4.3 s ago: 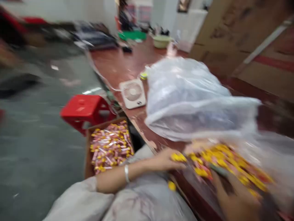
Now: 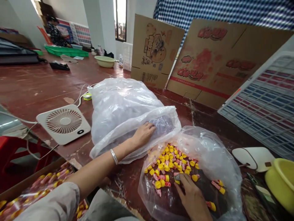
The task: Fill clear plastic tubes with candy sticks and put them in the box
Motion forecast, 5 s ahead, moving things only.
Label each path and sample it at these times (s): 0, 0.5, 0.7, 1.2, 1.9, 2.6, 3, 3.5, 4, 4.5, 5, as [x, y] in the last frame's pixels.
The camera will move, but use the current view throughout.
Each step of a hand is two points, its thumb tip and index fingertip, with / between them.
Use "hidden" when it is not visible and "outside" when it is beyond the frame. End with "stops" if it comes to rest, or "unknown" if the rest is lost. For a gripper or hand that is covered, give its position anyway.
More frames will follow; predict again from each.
large white plastic bag of clear tubes: [129, 117] [128, 121] [128, 120] [124, 120] [126, 123] [128, 126] stops
bunch of yellow-capped candy tubes: hidden hidden hidden hidden hidden [148, 205] [148, 201] [140, 210] [127, 170] [130, 183] [136, 196]
pink candy stick with yellow cap: hidden hidden hidden hidden hidden hidden hidden hidden hidden [160, 184] [145, 192]
left hand: [151, 131]/[155, 130] [151, 109]/[152, 110] [142, 103]/[144, 106] [128, 146]/[133, 139] [117, 162]/[126, 156] [156, 210]/[154, 202] [154, 199]/[152, 198] [149, 214]/[144, 209] [122, 168]/[135, 162] [141, 183]/[142, 176] [149, 198]/[145, 201]
right hand: [178, 182]/[175, 179] [174, 123]/[179, 120] [168, 121]/[170, 121] [168, 126]/[166, 128] [185, 157]/[184, 157] [156, 188]/[155, 177] [149, 206]/[148, 185] outside/[149, 197] [166, 187]/[163, 187] [165, 185]/[165, 177] [137, 213]/[145, 188]

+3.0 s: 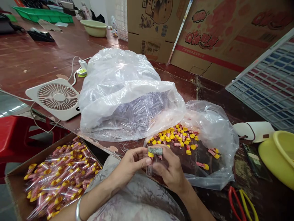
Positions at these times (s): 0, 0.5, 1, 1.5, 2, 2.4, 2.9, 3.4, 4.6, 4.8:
bunch of yellow-capped candy tubes: [150, 162] [143, 169] [130, 141] [134, 149] [140, 159] [133, 131] [131, 128] [122, 145] [144, 158] [145, 164]
pink candy stick with yellow cap: hidden hidden hidden [161, 150] [148, 156] hidden hidden hidden hidden hidden
pink candy stick with yellow cap: hidden hidden hidden hidden hidden hidden [170, 151] outside [156, 165] [154, 171]
left hand: [156, 160]/[154, 160] [151, 171]/[146, 168] [126, 139]/[137, 135] [144, 150]/[145, 144] [151, 159]/[147, 162] [132, 134]/[136, 133] [136, 131]/[133, 130] [132, 146]/[134, 144] [152, 155]/[153, 155] [153, 162]/[155, 162]
right hand: [151, 165]/[150, 151] [144, 183]/[151, 159] [166, 153]/[164, 153] [165, 150]/[166, 144] [141, 171]/[147, 152] [170, 148]/[174, 146] [168, 151]/[168, 151] outside [150, 174]/[158, 155] [144, 185]/[150, 156]

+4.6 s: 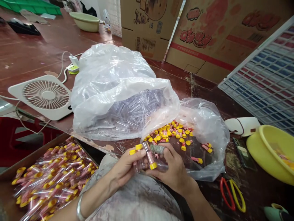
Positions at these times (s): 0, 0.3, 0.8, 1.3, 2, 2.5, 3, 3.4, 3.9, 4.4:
bunch of yellow-capped candy tubes: [140, 155] [141, 161] [71, 163] hidden hidden hidden hidden hidden hidden hidden
bunch of yellow-capped candy tubes: hidden hidden hidden hidden [131, 147] [145, 157] [135, 129] [129, 139] [141, 155] [139, 130]
pink candy stick with yellow cap: [152, 161] [150, 168] hidden hidden hidden hidden hidden hidden hidden hidden
pink candy stick with yellow cap: hidden hidden hidden [165, 143] [149, 146] [146, 153] hidden hidden hidden hidden
pink candy stick with yellow cap: hidden hidden hidden hidden hidden hidden hidden [179, 141] [146, 150] hidden
left hand: [148, 151]/[149, 152] [149, 158]/[151, 159] [87, 164]/[85, 160] [63, 150]/[65, 148] [131, 149]/[132, 142] [151, 162]/[148, 161] [142, 131]/[136, 127] [133, 142]/[135, 140] [148, 161]/[147, 160] [140, 131]/[143, 129]
right hand: [146, 171]/[154, 152] [141, 181]/[146, 153] [162, 145]/[165, 144] [167, 144]/[166, 143] [153, 149]/[158, 145] [139, 168]/[146, 151] [181, 142]/[187, 140] [179, 143]/[183, 143] [140, 167]/[148, 146] [194, 152]/[192, 149]

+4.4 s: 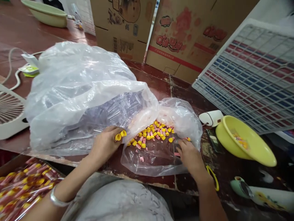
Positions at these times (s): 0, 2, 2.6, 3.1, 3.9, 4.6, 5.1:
bunch of yellow-capped candy tubes: hidden hidden [97, 144] [120, 160] [129, 158] [113, 135] [115, 128]
pink candy stick with yellow cap: hidden hidden hidden [137, 157] [129, 156] hidden hidden
left hand: [122, 137]/[125, 134] [62, 159]/[69, 157] [103, 143]/[105, 138] [124, 165]/[125, 155] [133, 162]/[133, 158] [110, 137]/[111, 135] [115, 130]/[113, 127]
right hand: [176, 148]/[174, 146] [160, 144]/[162, 141] [147, 147]/[145, 147] [144, 152]/[141, 155] [125, 175]/[134, 151] [154, 137]/[154, 139] [153, 143]/[154, 148]

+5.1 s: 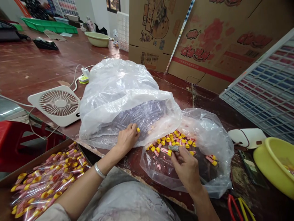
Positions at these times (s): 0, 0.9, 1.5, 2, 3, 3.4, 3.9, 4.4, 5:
bunch of yellow-capped candy tubes: [137, 130] [134, 153] [142, 159] [136, 139] [142, 163] [107, 171] hidden hidden hidden
pink candy stick with yellow cap: [166, 151] [151, 160] [148, 163] hidden hidden hidden hidden hidden hidden
pink candy stick with yellow cap: hidden hidden hidden hidden hidden hidden hidden [183, 148] [167, 149]
left hand: [138, 132]/[136, 129] [147, 166]/[148, 154] [151, 161]/[149, 162] [134, 139]/[136, 140] [152, 164]/[153, 163] [116, 178]/[117, 176] [92, 166]/[95, 166] [145, 130]/[144, 128] [152, 160]/[150, 150]
right hand: [174, 152]/[174, 157] [158, 153]/[156, 160] [140, 174]/[147, 160] [171, 148]/[169, 148] [144, 173]/[149, 151] [155, 174]/[162, 146] [184, 148]/[187, 150] [181, 147]/[180, 148] [172, 151]/[174, 145]

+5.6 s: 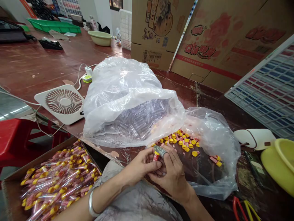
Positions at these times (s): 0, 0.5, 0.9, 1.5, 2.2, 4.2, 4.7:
bunch of yellow-capped candy tubes: [156, 159] [148, 136] [144, 152] [149, 157] [144, 132] hidden hidden
pink candy stick with yellow cap: hidden hidden [168, 150] [157, 154] hidden hidden hidden
left hand: [167, 166]/[167, 159] [145, 135]/[146, 135] [150, 154]/[153, 150] [161, 159]/[159, 163] [142, 135]/[144, 135] [99, 162]/[101, 163] [140, 140]/[141, 138]
right hand: [147, 167]/[155, 154] [186, 144]/[184, 144] [177, 148]/[177, 153] [146, 169]/[155, 155] [179, 148]/[181, 146] [166, 152]/[160, 152] [169, 151]/[170, 151]

